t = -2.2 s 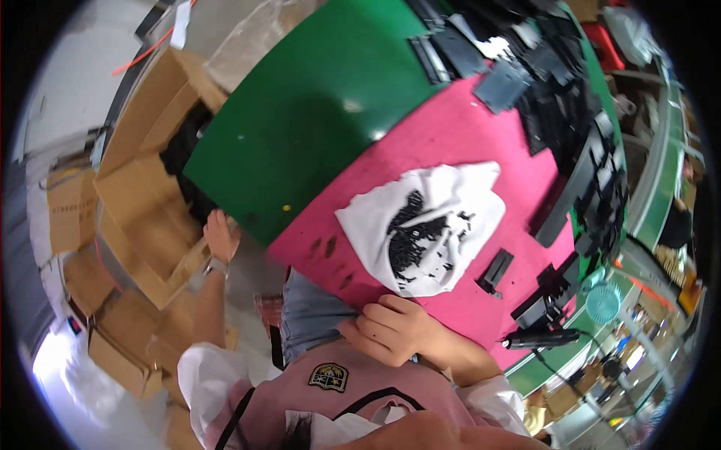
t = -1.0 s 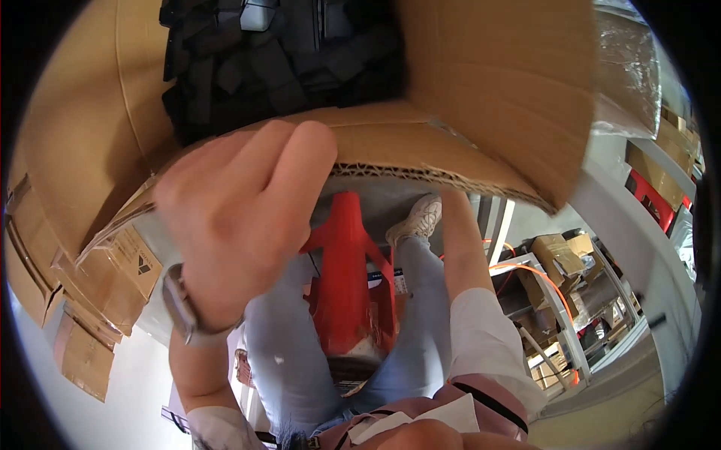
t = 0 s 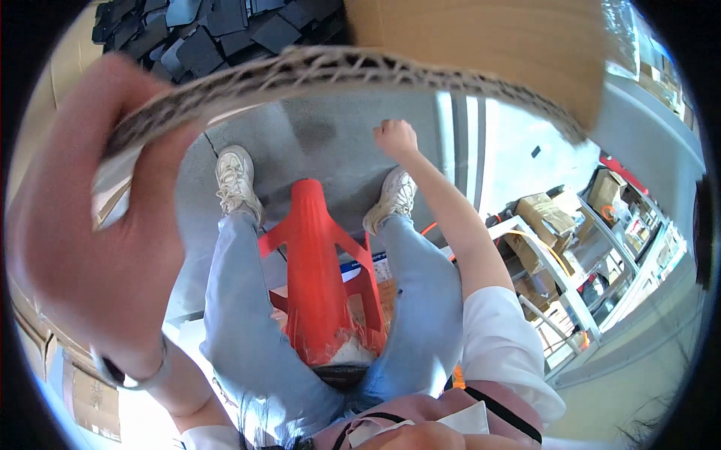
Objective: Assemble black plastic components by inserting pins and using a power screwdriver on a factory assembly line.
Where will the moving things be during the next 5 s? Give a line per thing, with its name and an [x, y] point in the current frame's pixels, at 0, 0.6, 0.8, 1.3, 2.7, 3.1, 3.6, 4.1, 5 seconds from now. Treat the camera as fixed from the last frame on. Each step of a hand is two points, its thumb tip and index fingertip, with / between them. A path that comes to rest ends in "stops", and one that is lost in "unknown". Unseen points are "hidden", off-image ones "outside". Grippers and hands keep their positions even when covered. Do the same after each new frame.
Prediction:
white cloth holding black screws: [632, 430] [632, 430] [632, 430] [632, 430] [632, 430] [632, 430] [632, 430] [645, 388] [633, 409]
open cardboard box of black parts: [282, 39] outside stops
left hand: [174, 128]/[160, 103] [210, 323]/[207, 312] [230, 258]/[228, 246] [239, 252]/[237, 240] [341, 224]/[336, 214] [383, 180]/[378, 169] outside/[411, 427] unknown
right hand: [379, 126]/[385, 132] [405, 412]/[416, 398] outside outside/[606, 441] outside outside outside [612, 399]/[613, 390] [641, 389]/[639, 383]

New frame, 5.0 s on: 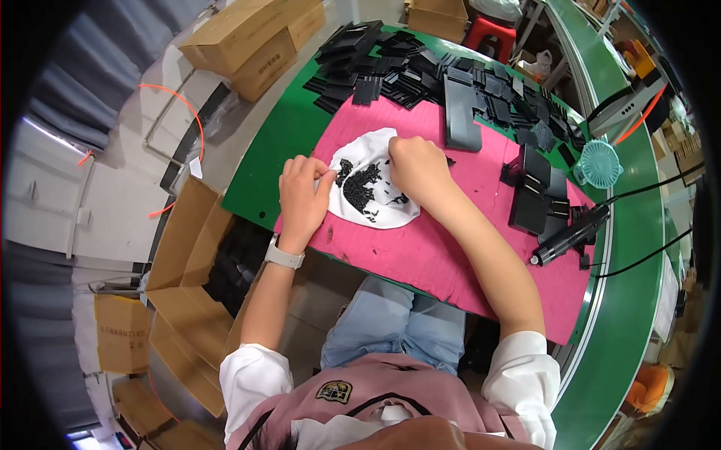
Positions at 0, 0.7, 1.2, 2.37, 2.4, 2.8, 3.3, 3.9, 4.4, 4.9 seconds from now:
left hand: [331, 175]/[323, 175] [346, 163]/[338, 164] [372, 186]/[364, 173] [369, 171]/[362, 172] [369, 171]/[362, 172] [372, 172]/[365, 174] [379, 177]/[374, 175] [379, 180]/[375, 178] [382, 177]/[380, 148] [371, 157]/[367, 153]
right hand: [396, 158]/[404, 156] [376, 151]/[371, 144] [400, 161]/[395, 146] [389, 203]/[383, 188] [390, 202]/[385, 189] [396, 197]/[385, 188] [412, 160]/[404, 154] [410, 150]/[400, 145] [412, 173]/[417, 168] [415, 176]/[411, 166]

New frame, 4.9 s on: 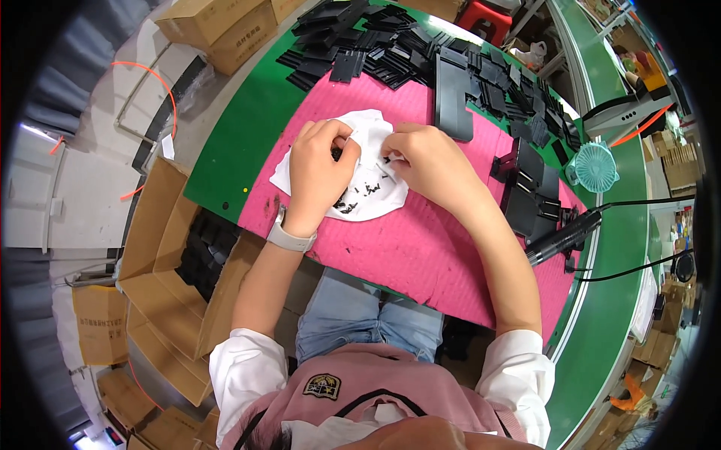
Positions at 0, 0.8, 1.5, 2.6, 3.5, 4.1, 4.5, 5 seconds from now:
black plastic base plate with metal pins: hidden hidden hidden [316, 21] [389, 22] [460, 140] [513, 125] [482, 130]
left hand: [351, 141]/[346, 137] [347, 135]/[342, 139] [349, 139]/[344, 142] [331, 3]/[290, 1] [364, 43]/[356, 4] [426, 109]/[425, 91] [402, 65]/[398, 54] [455, 109]/[495, 126]
right hand: [399, 165]/[395, 154] [409, 164]/[403, 155] [433, 146]/[426, 140] [435, 179]/[442, 159] [442, 158]/[464, 135] [496, 142]/[512, 131] [544, 152]/[549, 139] [475, 194]/[495, 180]

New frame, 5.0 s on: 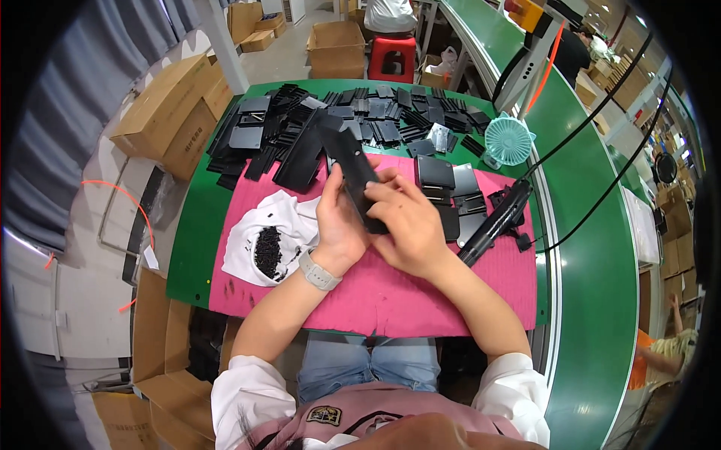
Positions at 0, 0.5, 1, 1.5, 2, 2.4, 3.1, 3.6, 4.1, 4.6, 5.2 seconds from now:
black plastic base plate with metal pins: [356, 171] [320, 173] [360, 195] [380, 201] [380, 206] [376, 193] [384, 244] [376, 229] [379, 222] [383, 224] [376, 224]
notched black plastic bracket: hidden [371, 178] [398, 211] [380, 219] [392, 207] [391, 195] [389, 244] [380, 228] stops
left hand: [328, 165]/[373, 161] [298, 160]/[342, 147] [335, 177]/[367, 182] [347, 185]/[379, 182] [372, 193]/[387, 190] [384, 209]/[368, 177] [372, 202]/[412, 220] [356, 196]/[392, 197] [356, 196]/[385, 197] [366, 204]/[394, 198] [356, 197]/[385, 201]
right hand: [373, 227]/[377, 208] [403, 191]/[389, 180] [437, 205]/[424, 198] [409, 211]/[405, 205] [399, 192]/[406, 176] [398, 194]/[401, 180] [394, 224]/[393, 182] [402, 233]/[402, 221] [394, 223]/[394, 213] [394, 232]/[394, 221] [395, 229]/[401, 220]

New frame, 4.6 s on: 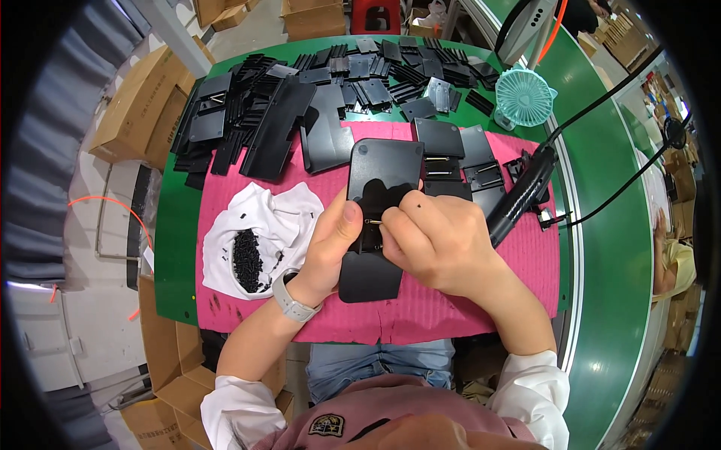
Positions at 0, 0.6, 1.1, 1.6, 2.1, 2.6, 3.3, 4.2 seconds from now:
black plastic base plate with metal pins: [379, 220] [370, 217] [364, 212] [372, 218] [381, 224] [378, 225] [313, 167] [365, 192]
notched black plastic bracket: [373, 231] [372, 221] [367, 217] [367, 225] hidden hidden [318, 170] [369, 190]
left hand: [353, 200]/[391, 182] [341, 186]/[380, 184] [334, 178]/[376, 168] [350, 185]/[391, 182] [371, 197]/[395, 187] [375, 200]/[395, 194] [275, 155]/[298, 143] [339, 164]/[362, 160]
right hand: [394, 227]/[393, 217] [395, 223]/[402, 211] [391, 229]/[393, 219] [389, 238]/[389, 231] [394, 245]/[403, 244] [388, 240]/[400, 240] [397, 110]/[405, 90] [405, 113]/[405, 91]

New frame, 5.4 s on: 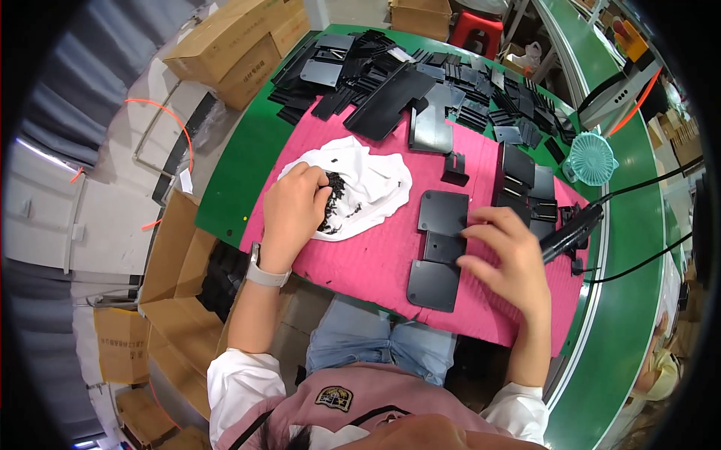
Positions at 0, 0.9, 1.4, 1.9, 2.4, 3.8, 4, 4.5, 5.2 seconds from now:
black power screwdriver: [569, 234] [556, 225] [557, 226] [575, 246] [568, 298] [565, 238] [564, 233] [574, 277] [573, 261]
left hand: [327, 190]/[320, 185] [315, 222]/[320, 213] [330, 283]/[330, 274] [328, 199]/[330, 190] [455, 284]/[467, 275] [433, 244]/[421, 226] [433, 243]/[420, 228] [380, 202]/[368, 184] [331, 175]/[326, 173]
right hand: [470, 259]/[476, 235] [554, 213]/[580, 209] [557, 214]/[579, 207] [586, 246]/[586, 201] [629, 332]/[627, 277] [506, 245]/[521, 221] [510, 243]/[516, 221] [605, 299]/[596, 243] [593, 271]/[580, 221]

